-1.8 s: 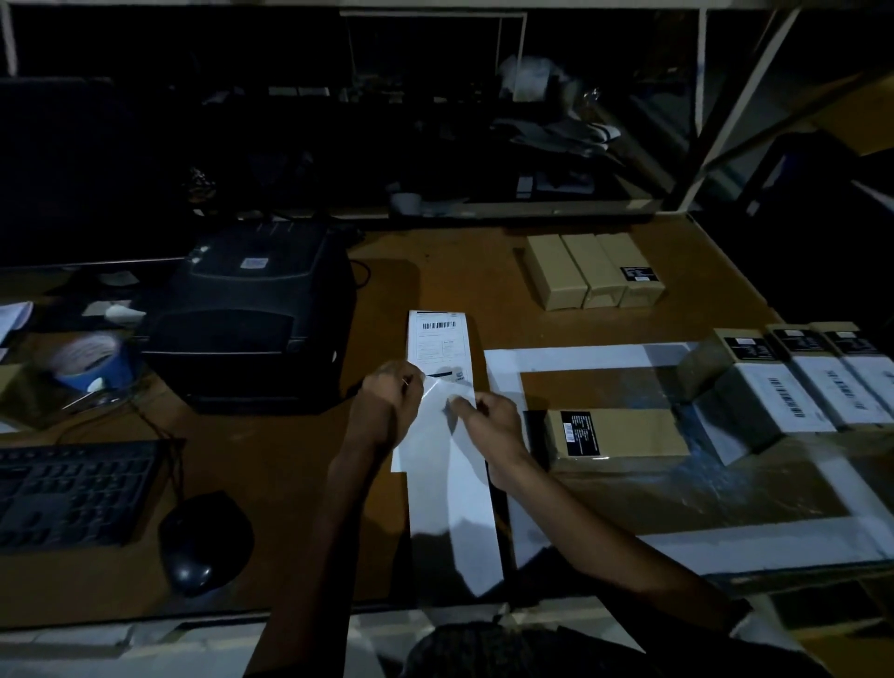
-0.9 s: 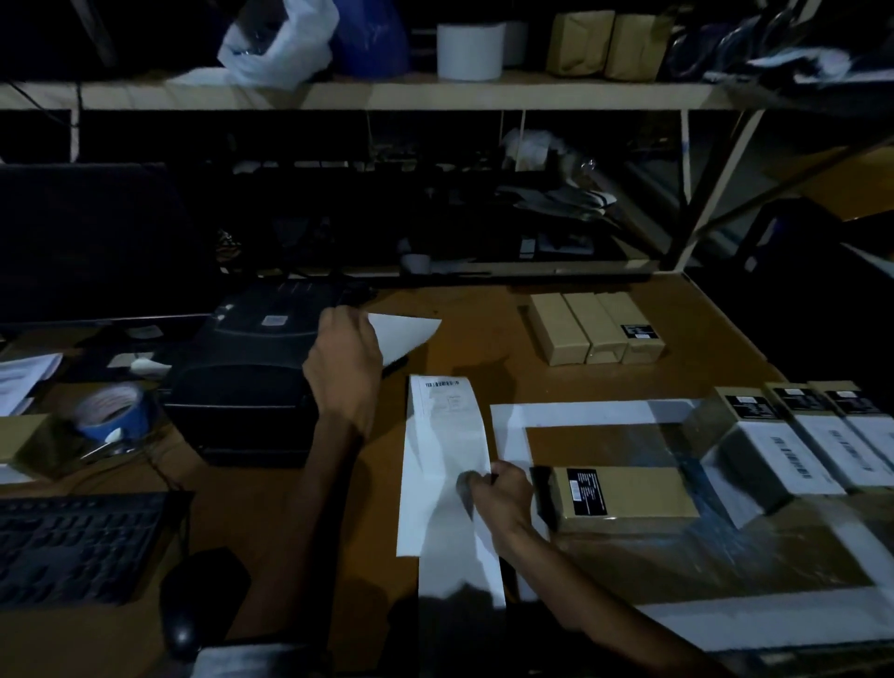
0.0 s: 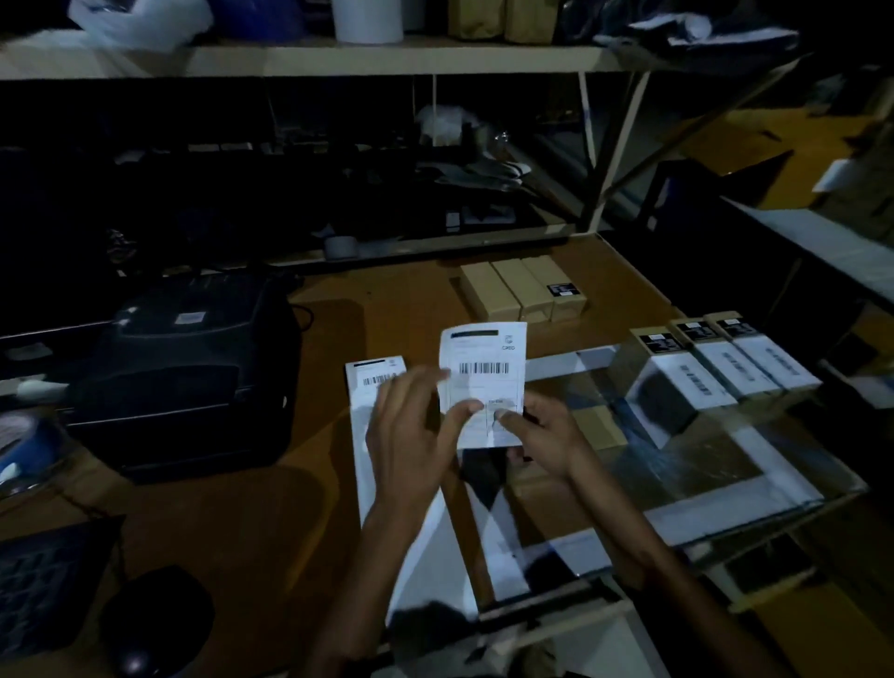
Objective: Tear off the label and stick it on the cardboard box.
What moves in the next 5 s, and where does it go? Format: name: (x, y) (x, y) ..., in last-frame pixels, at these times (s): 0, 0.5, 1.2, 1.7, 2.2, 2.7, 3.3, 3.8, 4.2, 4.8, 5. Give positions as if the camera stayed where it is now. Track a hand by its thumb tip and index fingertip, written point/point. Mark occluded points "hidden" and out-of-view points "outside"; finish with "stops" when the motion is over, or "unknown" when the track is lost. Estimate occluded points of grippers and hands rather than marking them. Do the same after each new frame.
white barcode shipping label: (483, 384) (545, 455) (600, 428) (589, 438) (587, 441) (588, 439) (587, 441) (587, 442) (586, 444) (580, 430) (578, 439)
left hand: (472, 395)/(447, 370) (548, 401)/(548, 402) (599, 377)/(589, 382) (584, 392)/(570, 396) (580, 398)/(569, 400) (582, 399)/(568, 401) (582, 404)/(567, 403) (576, 414)/(567, 405) (556, 413)/(532, 371) (547, 411)/(524, 383) (546, 411)/(520, 385)
right hand: (500, 412)/(491, 401) (553, 472)/(547, 472) (612, 449)/(594, 452) (596, 457)/(586, 459) (595, 460)/(584, 461) (598, 458)/(584, 457) (596, 461)/(586, 459) (592, 460)/(585, 460) (596, 463)/(595, 475) (555, 439)/(556, 403) (580, 423)/(591, 390)

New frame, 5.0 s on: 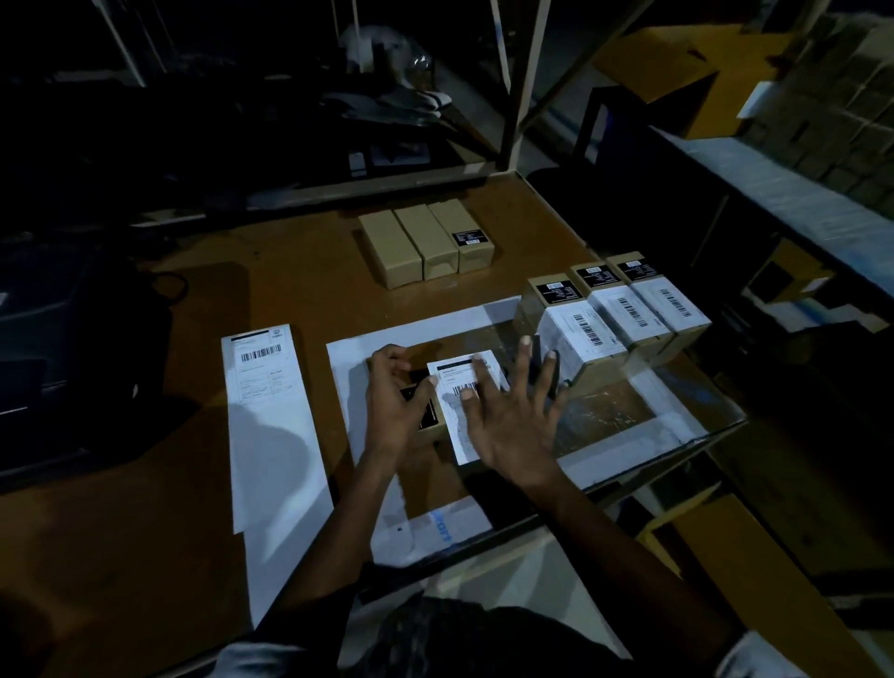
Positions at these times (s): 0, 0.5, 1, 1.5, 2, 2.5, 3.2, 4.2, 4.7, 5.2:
white barcode shipping label: (467, 403) (469, 395) (470, 404) (481, 410) (479, 411) (478, 410) (476, 406) (474, 399) (456, 356) (460, 354)
small cardboard box with black sticker: (443, 403) (444, 401) (449, 399) (460, 395) (457, 396) (454, 396) (458, 396) (466, 401) (451, 358) (450, 357)
left hand: (435, 376)/(406, 350) (432, 375)/(407, 354) (432, 379)/(432, 363) (457, 369)/(461, 380) (450, 371)/(448, 375) (453, 372)/(454, 368) (453, 371)/(431, 377) (462, 429)/(442, 385) (443, 356)/(433, 344) (435, 360)/(430, 337)
right hand: (465, 387)/(481, 350) (442, 428)/(453, 377) (466, 387)/(467, 355) (473, 373)/(461, 372) (457, 379)/(454, 383) (464, 377)/(460, 379) (483, 372)/(486, 360) (498, 421)/(484, 372) (484, 369)/(472, 323) (460, 375)/(470, 330)

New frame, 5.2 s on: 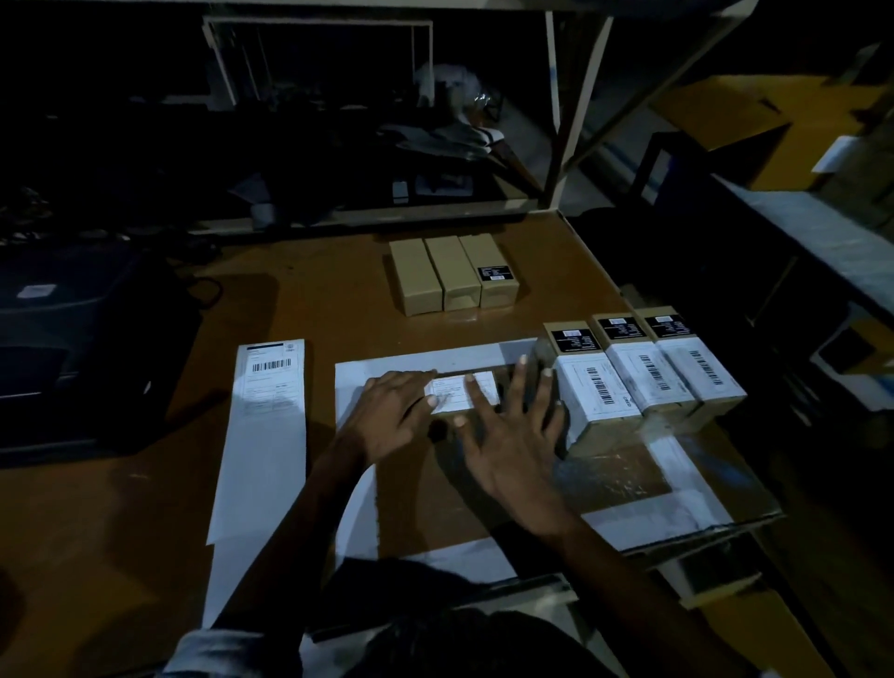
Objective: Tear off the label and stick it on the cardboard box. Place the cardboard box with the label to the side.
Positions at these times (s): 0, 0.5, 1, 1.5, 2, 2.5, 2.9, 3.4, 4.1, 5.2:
white barcode shipping label: (460, 393) (453, 392) (451, 391) (457, 389) (461, 388) (450, 387) (461, 394) (462, 432) (507, 424) (525, 412)
small cardboard box with black sticker: (448, 396) (446, 396) (444, 395) (448, 392) (450, 393) (448, 391) (453, 395) (452, 429) (496, 409) (521, 396)
left hand: (432, 396)/(434, 371) (434, 423)/(436, 377) (436, 421)/(438, 380) (445, 398)/(439, 380) (455, 405)/(438, 380) (458, 399)/(434, 381) (454, 416)/(440, 385) (454, 446)/(432, 422) (471, 411)/(453, 395) (487, 389)/(489, 383)
right hand: (455, 416)/(473, 370) (441, 412)/(451, 376) (445, 406)/(456, 375) (450, 425)/(462, 388) (474, 413)/(489, 381) (454, 379)/(466, 356) (496, 418)/(500, 374) (474, 450)/(508, 399) (499, 462)/(535, 436) (500, 442)/(529, 430)

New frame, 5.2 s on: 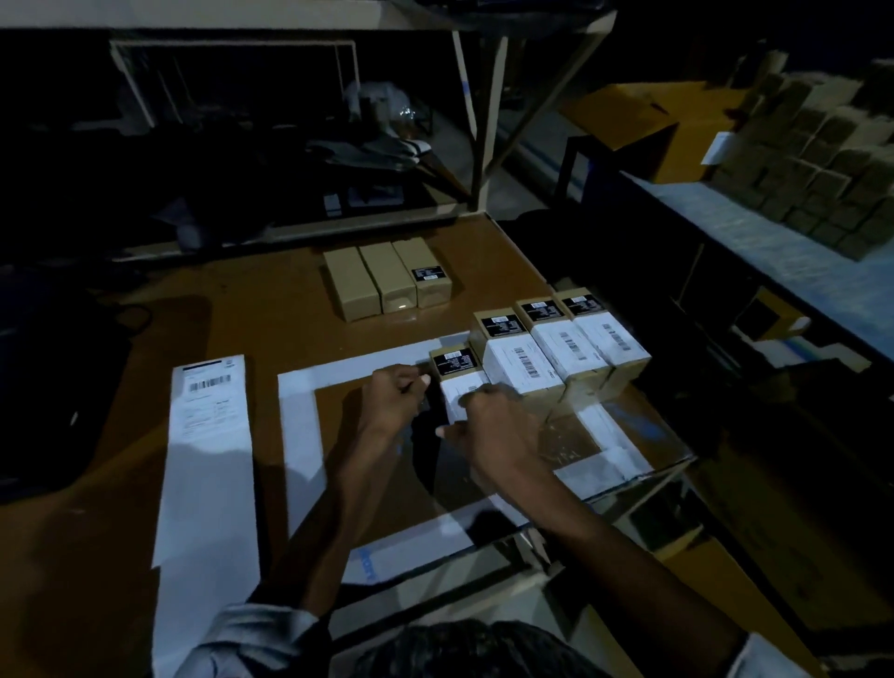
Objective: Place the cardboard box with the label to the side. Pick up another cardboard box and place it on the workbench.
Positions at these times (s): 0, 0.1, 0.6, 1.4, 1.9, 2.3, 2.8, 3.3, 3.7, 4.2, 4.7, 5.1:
small cardboard box with black sticker: (352, 284) (352, 284) (352, 284) (342, 278) (325, 315) (343, 405) (365, 471) (355, 459) (350, 439) (354, 435) (369, 438) (361, 442)
left hand: (426, 379)/(428, 373) (410, 367)/(409, 364) (334, 314)/(332, 313) (346, 301)/(343, 313) (306, 329)/(310, 336) (294, 420)/(302, 427) (289, 479)/(323, 496) (298, 471)/(300, 471) (296, 447)/(295, 445) (372, 453)/(357, 395) (351, 471)/(313, 408) (261, 453)/(245, 424)
right hand: (440, 425)/(466, 411) (423, 406)/(443, 398) (359, 311)/(372, 296) (348, 288)/(348, 290) (366, 314)/(363, 303) (395, 421)/(381, 350) (388, 497)/(384, 435) (381, 446)/(378, 416) (391, 431)/(394, 418) (405, 469)/(387, 450) (404, 447)/(395, 415) (312, 420)/(315, 394)

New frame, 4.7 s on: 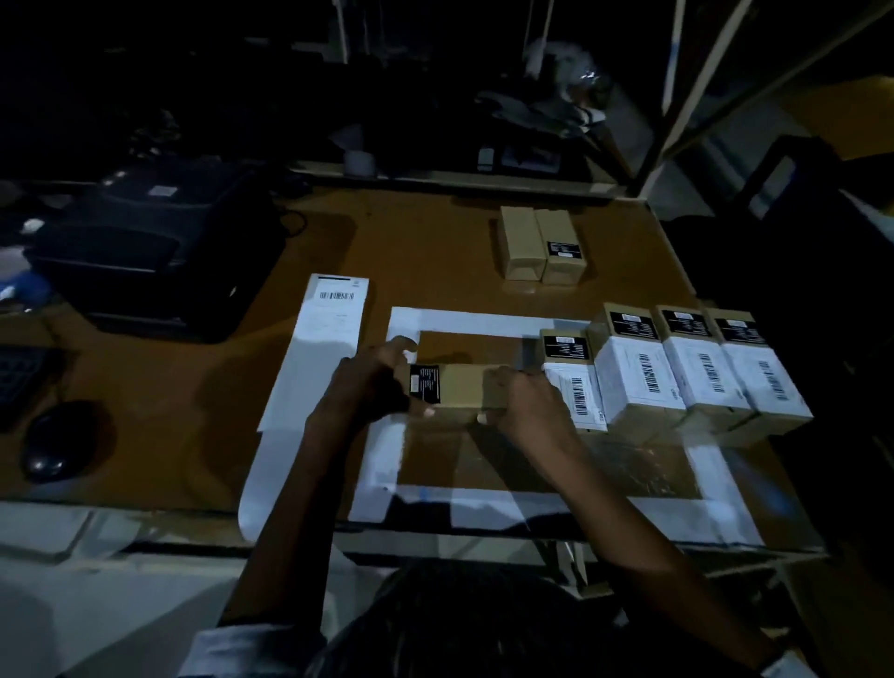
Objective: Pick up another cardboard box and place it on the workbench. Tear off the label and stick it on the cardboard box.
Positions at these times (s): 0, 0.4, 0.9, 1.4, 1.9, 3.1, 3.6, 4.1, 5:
small cardboard box with black sticker: (458, 391) (430, 387) stops
white barcode shipping label: (332, 309) (332, 309) (332, 309) (340, 302) (338, 308) (326, 337) (307, 302) (280, 245) (306, 175)
long white label backing strip: (296, 405) (296, 405) (331, 420) (317, 417) (310, 423) (309, 437) (305, 429) (302, 412) (282, 403)
left hand: (434, 416)/(416, 346) (362, 370)/(356, 340) (327, 391)/(313, 354) (320, 326)/(316, 306) (310, 315)/(313, 309) (275, 298)/(280, 315) (228, 231)/(228, 245) (198, 159)/(202, 175) (232, 130)/(237, 138)
right hand: (488, 412)/(489, 379) (414, 355)/(423, 333) (329, 350)/(335, 341) (312, 330)/(319, 315) (315, 326)/(328, 317) (328, 377)/(355, 327) (321, 373)/(349, 309) (322, 366)/(344, 311) (322, 314)/(354, 299)

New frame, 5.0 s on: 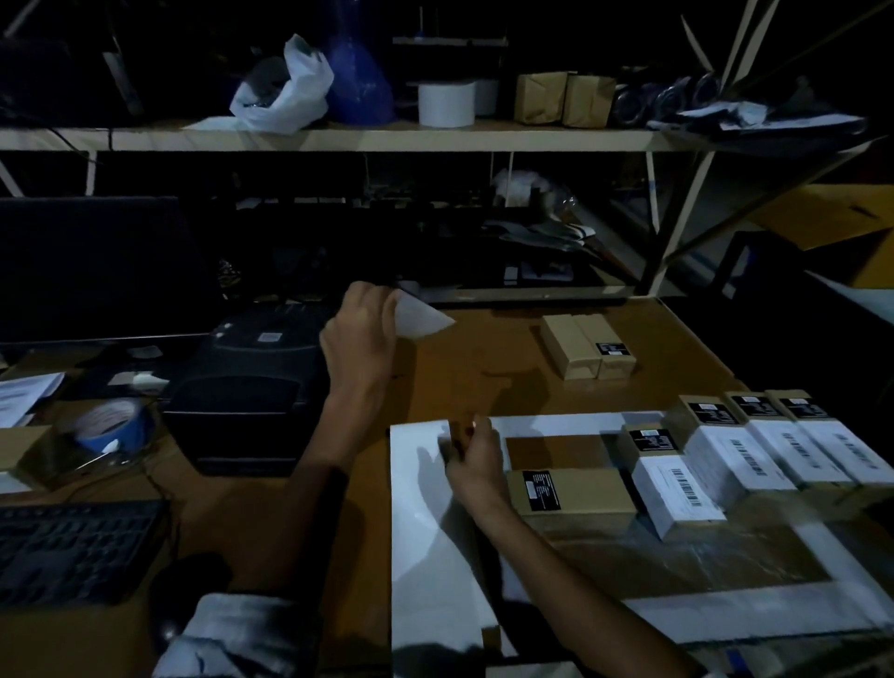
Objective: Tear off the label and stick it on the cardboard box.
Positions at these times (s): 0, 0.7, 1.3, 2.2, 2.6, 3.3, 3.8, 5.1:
white barcode shipping label: (412, 315) (518, 398) (572, 469) (603, 486) (588, 493) (598, 499) stops
long white label backing strip: (436, 531) (448, 494) stops
left hand: (388, 293)/(383, 297) (525, 457)/(517, 447) (570, 414)/(562, 417) (592, 444)/(584, 445) (581, 444)/(571, 444) (589, 456)/(580, 452) (591, 459)/(576, 455) (587, 463)/(572, 457)
right hand: (439, 436)/(461, 417) (538, 413)/(536, 413) (588, 488)/(588, 480) (605, 516)/(603, 538) (595, 524)/(609, 545) (604, 527)/(612, 549) (608, 528)/(615, 547) (605, 529)/(621, 553)

